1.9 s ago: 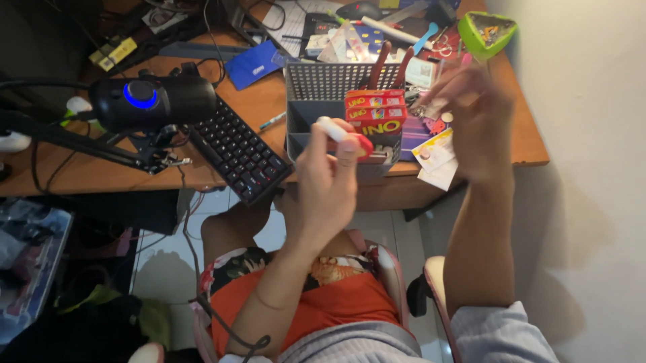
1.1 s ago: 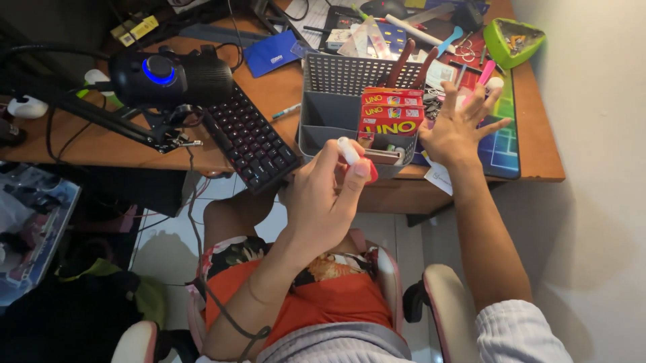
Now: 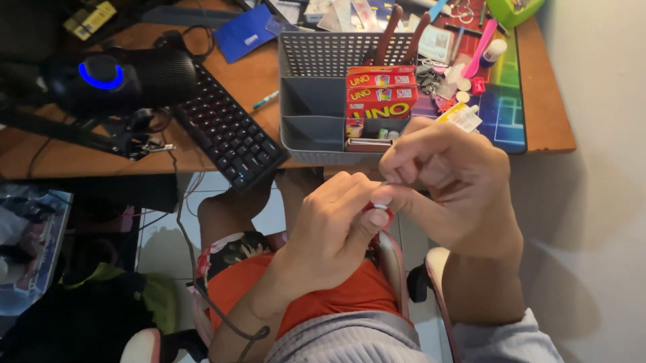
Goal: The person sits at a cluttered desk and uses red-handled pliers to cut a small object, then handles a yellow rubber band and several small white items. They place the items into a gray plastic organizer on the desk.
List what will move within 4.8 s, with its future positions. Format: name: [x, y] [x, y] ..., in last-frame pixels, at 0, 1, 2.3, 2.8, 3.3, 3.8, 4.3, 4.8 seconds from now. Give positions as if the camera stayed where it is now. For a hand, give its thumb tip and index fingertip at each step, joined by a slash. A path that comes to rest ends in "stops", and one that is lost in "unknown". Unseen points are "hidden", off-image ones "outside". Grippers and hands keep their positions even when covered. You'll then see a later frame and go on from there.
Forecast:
small red bottle with white cap: [380, 211] [360, 110] hidden hidden hidden hidden hidden [364, 130]
left hand: [379, 213]/[393, 205] [361, 109]/[357, 110] [378, 96]/[381, 96] [376, 101]/[375, 118] [360, 120]/[363, 133] [367, 128]/[372, 129] [372, 128]/[390, 119] [303, 230]/[310, 228]
right hand: [375, 189]/[392, 168] [408, 90]/[406, 89] [406, 96]/[416, 80] [411, 135]/[384, 128] [410, 149]/[376, 151] [400, 153]/[403, 164] [396, 159]/[386, 163] [450, 122]/[488, 118]

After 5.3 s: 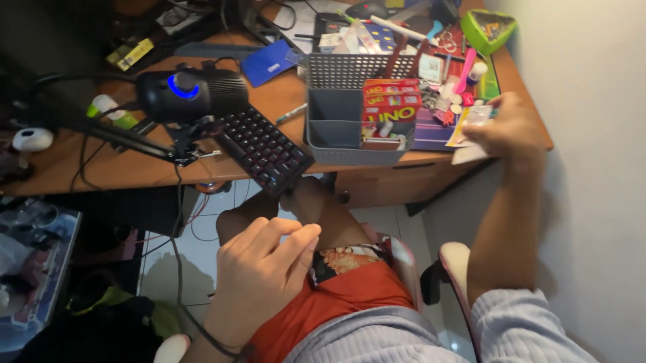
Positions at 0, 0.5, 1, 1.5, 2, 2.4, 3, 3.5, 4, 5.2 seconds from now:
yellow and white sachet with cap: [471, 125] [349, 187] [318, 208] [389, 120] [375, 133] [381, 133] [379, 135] [385, 131] [439, 99] [385, 128]
white paper packet: [469, 153] [359, 234] [320, 249] [310, 230] [312, 232] [316, 235] [319, 231] [324, 227] [363, 114] [367, 116]
left hand: [309, 235]/[315, 233] [319, 258]/[323, 229] [320, 246]/[311, 234] [310, 239]/[301, 235] [310, 239]/[305, 232] [311, 241]/[308, 236] [316, 235]/[311, 236] [322, 232]/[319, 228] [351, 121]/[348, 119] [355, 123]/[360, 130]
right hand: [464, 130]/[492, 107] [352, 203]/[370, 170] [316, 207]/[329, 206] [400, 116]/[399, 106] [391, 133]/[376, 134] [402, 135]/[395, 141] [411, 133]/[410, 142] [403, 131]/[402, 137] [470, 89]/[467, 103] [401, 133]/[397, 112]

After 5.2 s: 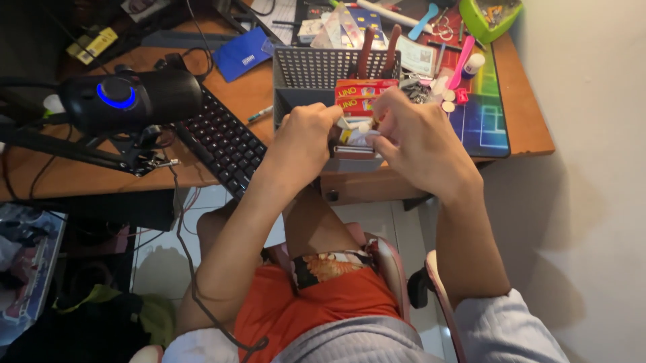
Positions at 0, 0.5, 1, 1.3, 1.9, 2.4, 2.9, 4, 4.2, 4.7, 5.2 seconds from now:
yellow and white sachet with cap: [360, 136] [357, 140] [357, 137] [320, 101] [318, 113] [295, 115] [313, 131] [298, 166] [297, 170] [282, 174] [283, 177]
white paper packet: [341, 122] [337, 112] [331, 100] [327, 91] [326, 105] [307, 104] [321, 122] [305, 155] [305, 159] [289, 163] [286, 168]
left hand: [329, 130]/[334, 138] [329, 138]/[345, 135] [348, 132]/[351, 135] [304, 94]/[307, 97] [293, 112]/[299, 104] [275, 113]/[280, 111] [282, 128]/[301, 121] [259, 167]/[285, 153] [259, 173]/[283, 158] [249, 174]/[269, 165] [257, 181]/[271, 170]
right hand: [377, 143]/[371, 120] [374, 139]/[368, 133] [369, 156]/[368, 126] [370, 161]/[363, 128] [382, 147]/[383, 128] [398, 92]/[401, 92] [302, 58]/[294, 57] [368, 39]/[388, 5] [319, 59]/[310, 52] [313, 72]/[313, 87] [317, 68]/[310, 79]

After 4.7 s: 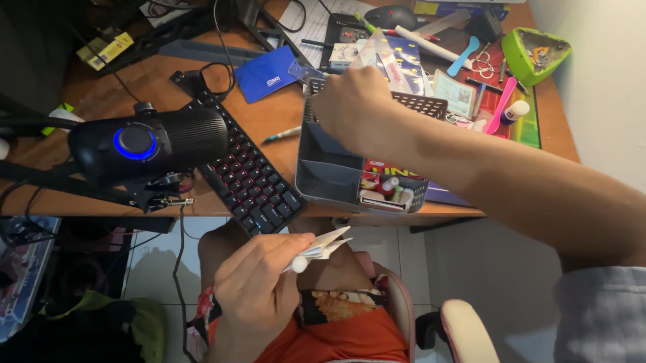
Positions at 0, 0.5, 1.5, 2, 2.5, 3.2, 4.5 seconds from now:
white paper packet: [327, 239] [325, 248] [325, 252] [328, 249] [336, 247] [327, 234] [335, 250]
red-handled pliers: hidden hidden [425, 111] [424, 109] [447, 103] stops
left hand: [280, 247]/[305, 241] [292, 264]/[307, 247] [297, 270]/[307, 253] [301, 267]/[311, 249] [312, 263]/[320, 244] [303, 246]/[312, 232] [310, 263]/[321, 248]
right hand: [348, 111]/[345, 125] [353, 107]/[342, 115] [454, 95]/[442, 89] [459, 98]/[452, 102] [322, 122]/[362, 136] [294, 153]/[355, 140] [321, 130]/[328, 124]

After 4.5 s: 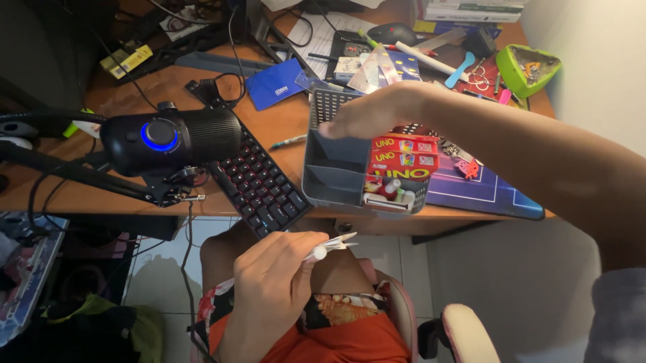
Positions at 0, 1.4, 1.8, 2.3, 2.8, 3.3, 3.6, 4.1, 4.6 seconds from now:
yellow and white sachet with cap: [333, 246] [319, 254] [319, 254] [316, 254] [324, 257] [356, 227] [370, 194] [401, 180] [403, 194]
white paper packet: [340, 239] [326, 247] [326, 246] [323, 247] [331, 250] [365, 218] [382, 185] [392, 196] [398, 202]
left hand: [316, 250]/[327, 237] [300, 261]/[312, 244] [304, 261]/[311, 244] [300, 262]/[308, 246] [308, 261]/[315, 247] [339, 232]/[349, 216] [352, 198]/[363, 184] [382, 173]/[397, 169] [378, 191]/[401, 183]
right hand: [327, 134]/[334, 129] [417, 103]/[386, 93] [389, 114]/[364, 125] [403, 109]/[403, 127] [402, 110]/[407, 113] [407, 96]/[407, 110] [411, 101]/[408, 108] [437, 152]/[426, 154] [412, 198]/[407, 185]

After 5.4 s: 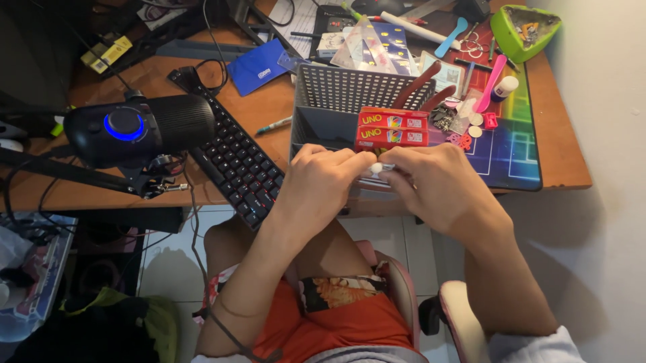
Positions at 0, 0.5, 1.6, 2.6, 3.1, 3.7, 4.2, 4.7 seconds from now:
left hand: [347, 171]/[367, 165] [354, 173]/[372, 168] [357, 169]/[370, 158] [361, 170]/[369, 164] [360, 170]/[372, 166] [364, 172]/[371, 166] [363, 171]/[375, 156] [359, 172]/[378, 149]
right hand: [387, 175]/[382, 168] [393, 203]/[397, 173] [389, 168]/[405, 179] [390, 172]/[402, 179] [390, 175]/[397, 175] [390, 169]/[396, 176] [395, 171]/[387, 161] [389, 174]/[392, 177]

